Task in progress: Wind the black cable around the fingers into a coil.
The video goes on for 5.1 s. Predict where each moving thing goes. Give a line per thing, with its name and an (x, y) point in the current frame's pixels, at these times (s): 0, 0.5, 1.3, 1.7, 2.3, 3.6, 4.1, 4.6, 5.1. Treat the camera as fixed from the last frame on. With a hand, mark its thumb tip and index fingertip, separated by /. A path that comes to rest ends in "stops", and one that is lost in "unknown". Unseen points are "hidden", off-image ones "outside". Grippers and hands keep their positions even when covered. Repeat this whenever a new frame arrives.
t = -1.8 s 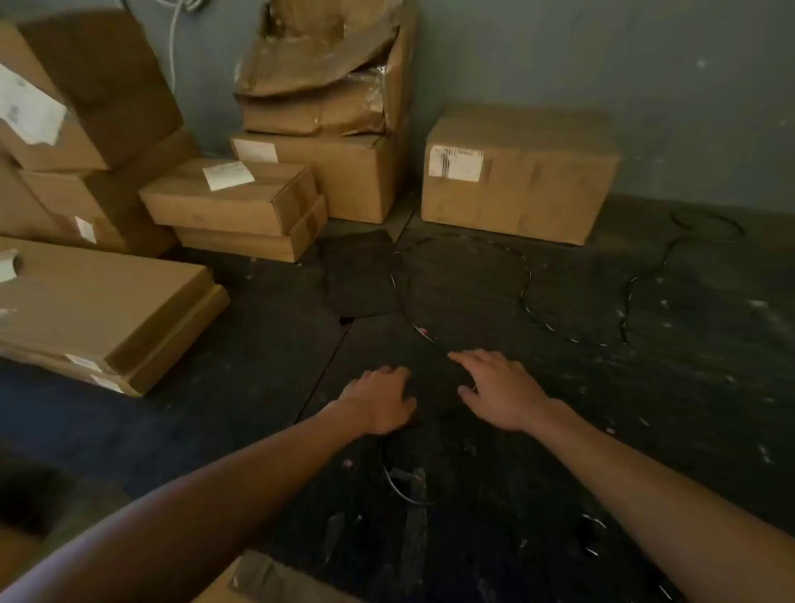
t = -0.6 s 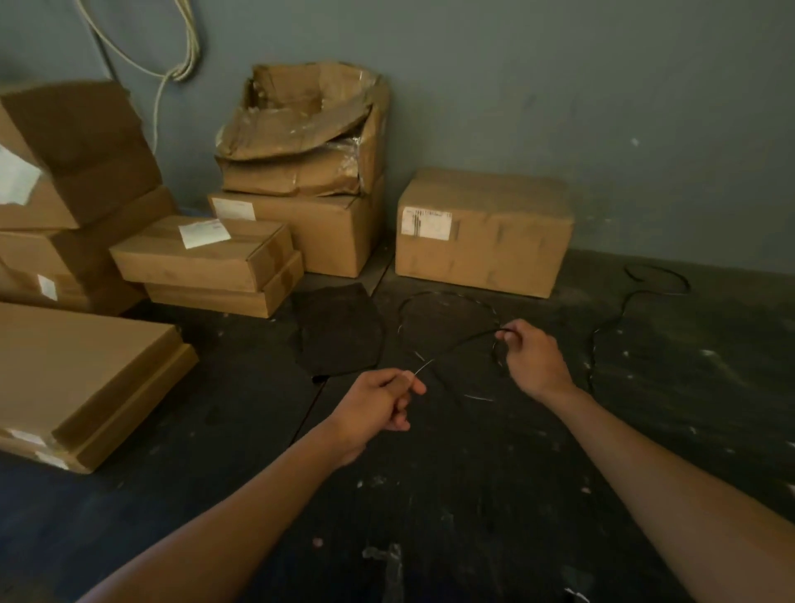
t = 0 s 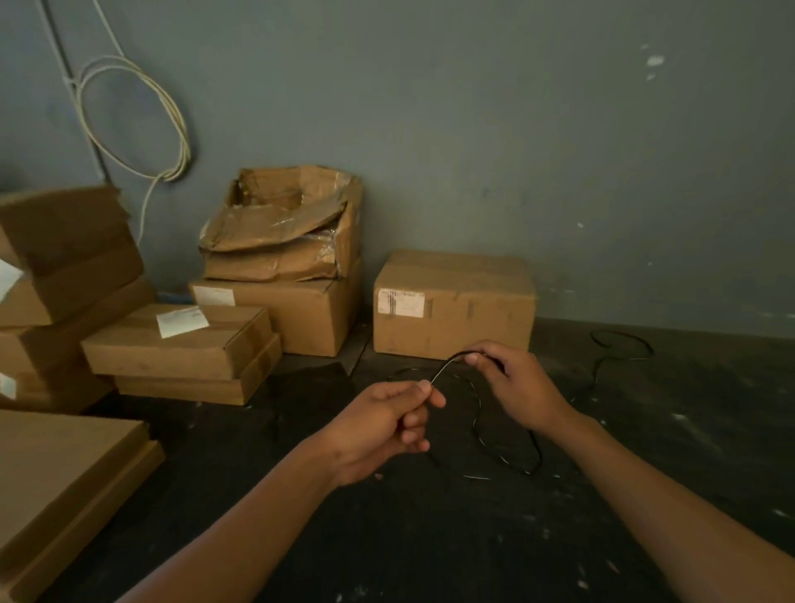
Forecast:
black cable: (478, 416) (484, 429) (523, 431) (513, 447) (451, 322) (448, 369) (429, 302) (414, 323) (419, 359)
left hand: (426, 385)/(448, 402) (447, 307)/(474, 300) (435, 338)/(459, 342) (452, 348)/(478, 353) (453, 267)/(516, 282) (464, 350)/(502, 347) (442, 260)/(491, 251) (425, 284)/(457, 275) (436, 333)/(467, 328)
right hand: (468, 357)/(455, 356) (453, 373)/(435, 372) (458, 321)/(455, 319) (471, 291)/(467, 294) (451, 389)/(433, 387) (490, 285)/(492, 301) (422, 400)/(414, 419) (375, 421)/(381, 425) (463, 276)/(469, 280)

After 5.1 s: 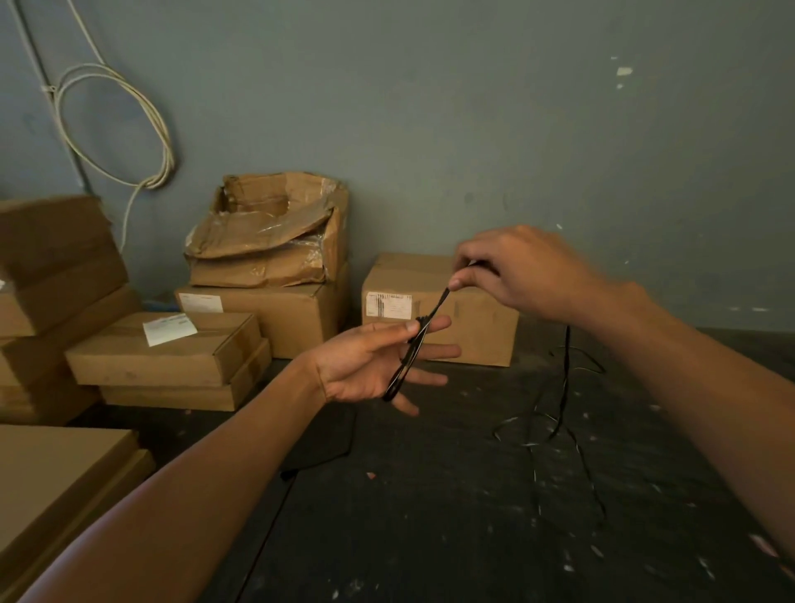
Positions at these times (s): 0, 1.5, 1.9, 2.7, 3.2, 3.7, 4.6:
black cable: (407, 358) (386, 335) (404, 364) (418, 323) (416, 314) (419, 297) (409, 320)
left hand: (423, 332)/(452, 327) (399, 299)/(429, 290) (420, 338)/(450, 333) (434, 293)/(478, 286) (427, 279)/(476, 271) (427, 259)/(473, 248) (416, 295)/(438, 291)
right hand: (447, 278)/(452, 281) (380, 404)/(389, 413) (440, 293)/(443, 295) (423, 379)/(404, 382) (440, 364)/(430, 371) (416, 395)/(409, 398) (454, 326)/(457, 335)

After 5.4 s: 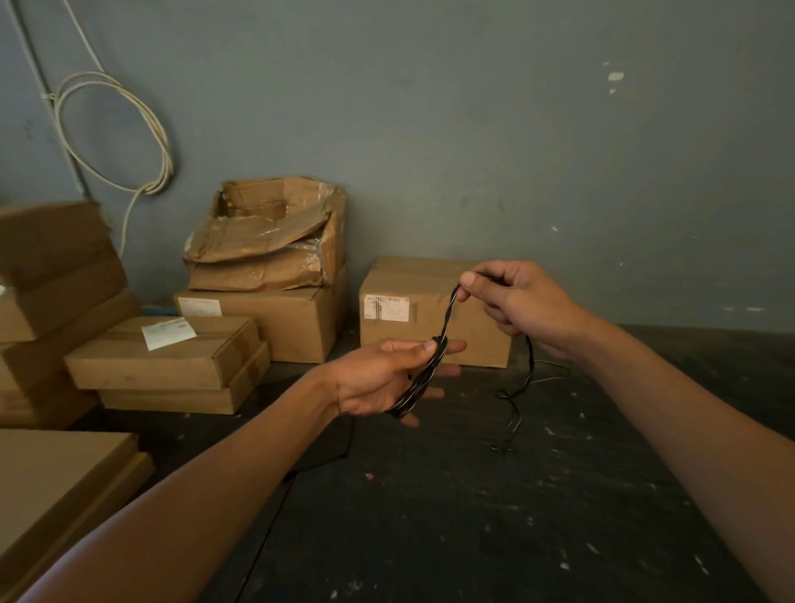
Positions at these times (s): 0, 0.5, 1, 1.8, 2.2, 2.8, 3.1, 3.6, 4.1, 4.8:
black cable: (421, 377) (436, 332) (405, 297) (423, 365) (419, 374) (397, 271) (390, 275) (394, 332) (399, 349) (390, 275)
left hand: (437, 351)/(463, 348) (446, 298)/(498, 290) (403, 257)/(436, 246) (432, 337)/(461, 333) (437, 348)/(481, 346) (398, 238)/(446, 217) (390, 240)/(425, 224) (408, 304)/(434, 302) (407, 323)/(443, 315) (393, 242)/(442, 224)
right hand: (462, 276)/(456, 296) (461, 333)/(448, 347) (393, 394)/(390, 406) (455, 300)/(457, 301) (460, 305)/(458, 303) (407, 400)/(384, 405) (370, 408)/(357, 416) (411, 297)/(408, 333) (454, 226)/(444, 258) (393, 370)/(387, 403)

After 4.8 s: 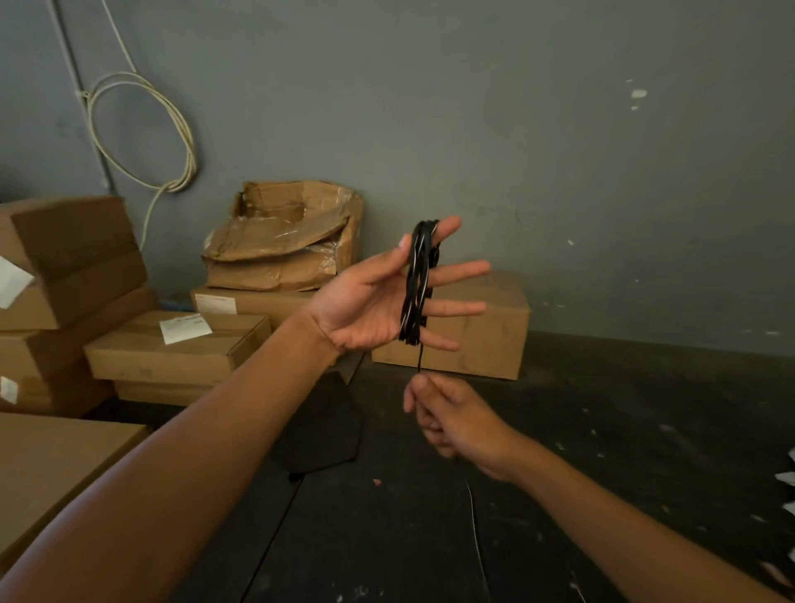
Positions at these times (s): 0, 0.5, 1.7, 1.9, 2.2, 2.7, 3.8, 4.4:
black cable: (417, 282) (402, 294) (435, 374) (439, 362) (440, 319) (436, 304) (462, 379) (456, 363)
left hand: (424, 250)/(473, 234) (403, 258)/(436, 246) (446, 351)/(482, 348) (452, 337)/(495, 330) (450, 288)/(503, 279) (441, 270)/(473, 260) (473, 351)/(500, 345) (463, 326)/(466, 351)
right hand: (414, 376)/(406, 408) (395, 375)/(394, 412) (466, 307)/(470, 311) (483, 306)/(485, 323) (469, 365)/(463, 384) (419, 414)/(417, 431) (499, 311)/(496, 316) (502, 307)/(495, 320)

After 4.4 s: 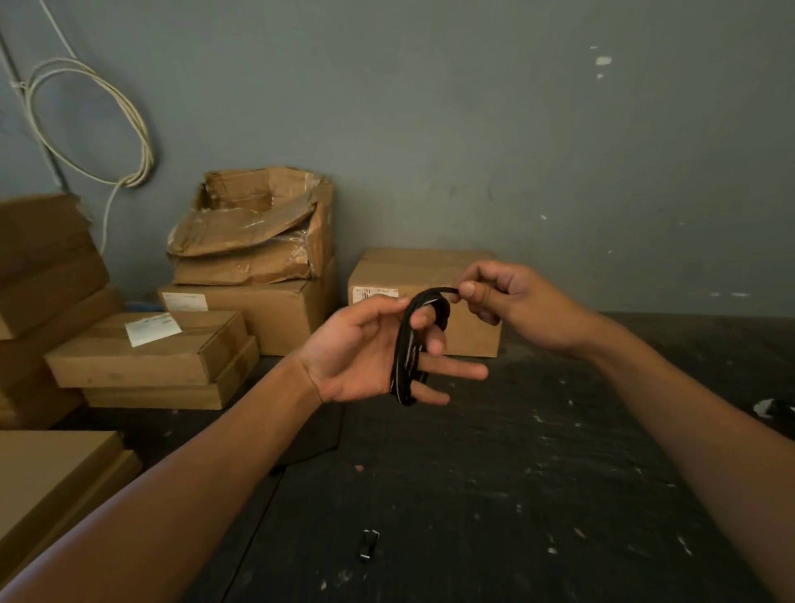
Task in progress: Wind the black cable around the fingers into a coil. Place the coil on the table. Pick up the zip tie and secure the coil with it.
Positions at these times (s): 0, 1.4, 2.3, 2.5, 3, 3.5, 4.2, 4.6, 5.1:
black cable: (414, 346) (416, 353) (388, 475) (372, 519) (326, 581) (328, 575) (377, 472) (393, 443) (376, 432)
small black tie with metal clasp: (368, 545) (368, 545) (368, 545) (368, 545) (365, 539) (370, 546) (377, 432) (399, 402) (385, 390)
left hand: (417, 308)/(420, 333) (364, 314)/(408, 347) (385, 435)/(400, 459) (364, 482)/(374, 500) (316, 528)/(327, 560) (317, 524)/(326, 535) (370, 412)/(386, 428) (393, 389)/(400, 407) (375, 378)/(381, 392)
right hand: (460, 286)/(453, 299) (438, 326)/(420, 309) (396, 442)/(390, 433) (374, 483)/(373, 472) (375, 522)/(380, 522) (381, 552)/(377, 545) (387, 440)/(381, 427) (409, 397)/(401, 384) (404, 404)/(396, 404)

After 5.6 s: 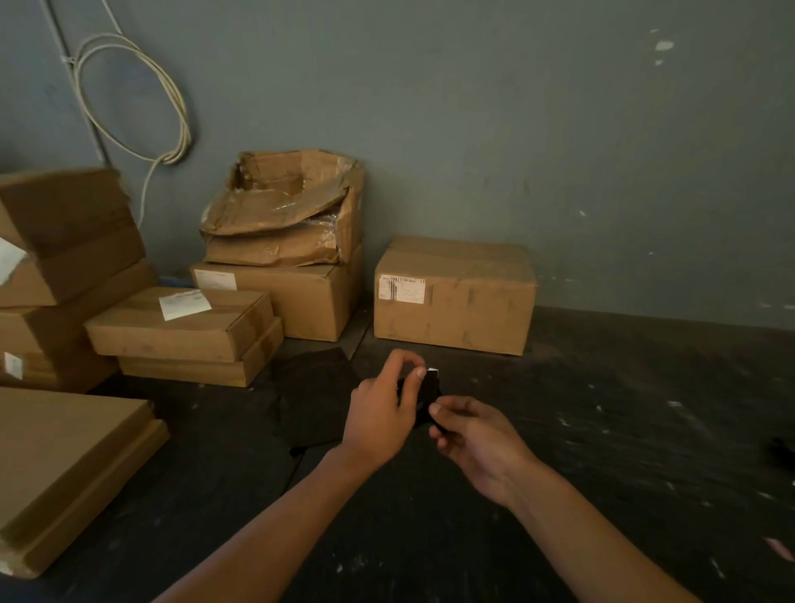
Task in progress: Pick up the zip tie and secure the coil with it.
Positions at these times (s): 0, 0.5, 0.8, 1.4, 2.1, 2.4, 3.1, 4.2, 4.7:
black cable: (417, 404) (431, 406) (429, 414) (438, 424) (431, 432) (419, 445) (428, 465) (444, 453) (454, 429)
small black tie with metal clasp: (430, 385) (441, 398) (433, 405) (445, 416) (435, 397) (426, 411) (433, 429) (469, 424) (488, 440)
left hand: (419, 373)/(421, 363) (429, 381)/(430, 374) (419, 381)/(419, 375) (434, 400)/(434, 398) (421, 405)/(430, 407) (415, 415)/(421, 419) (424, 427)/(428, 434) (438, 432)/(440, 416) (442, 412)/(450, 415)
right hand: (431, 411)/(430, 399) (425, 415)/(416, 409) (423, 422)/(417, 415) (421, 427)/(416, 433) (434, 429)/(424, 425) (432, 443)/(423, 439) (440, 437)/(438, 433) (474, 425)/(471, 416) (491, 445)/(487, 436)

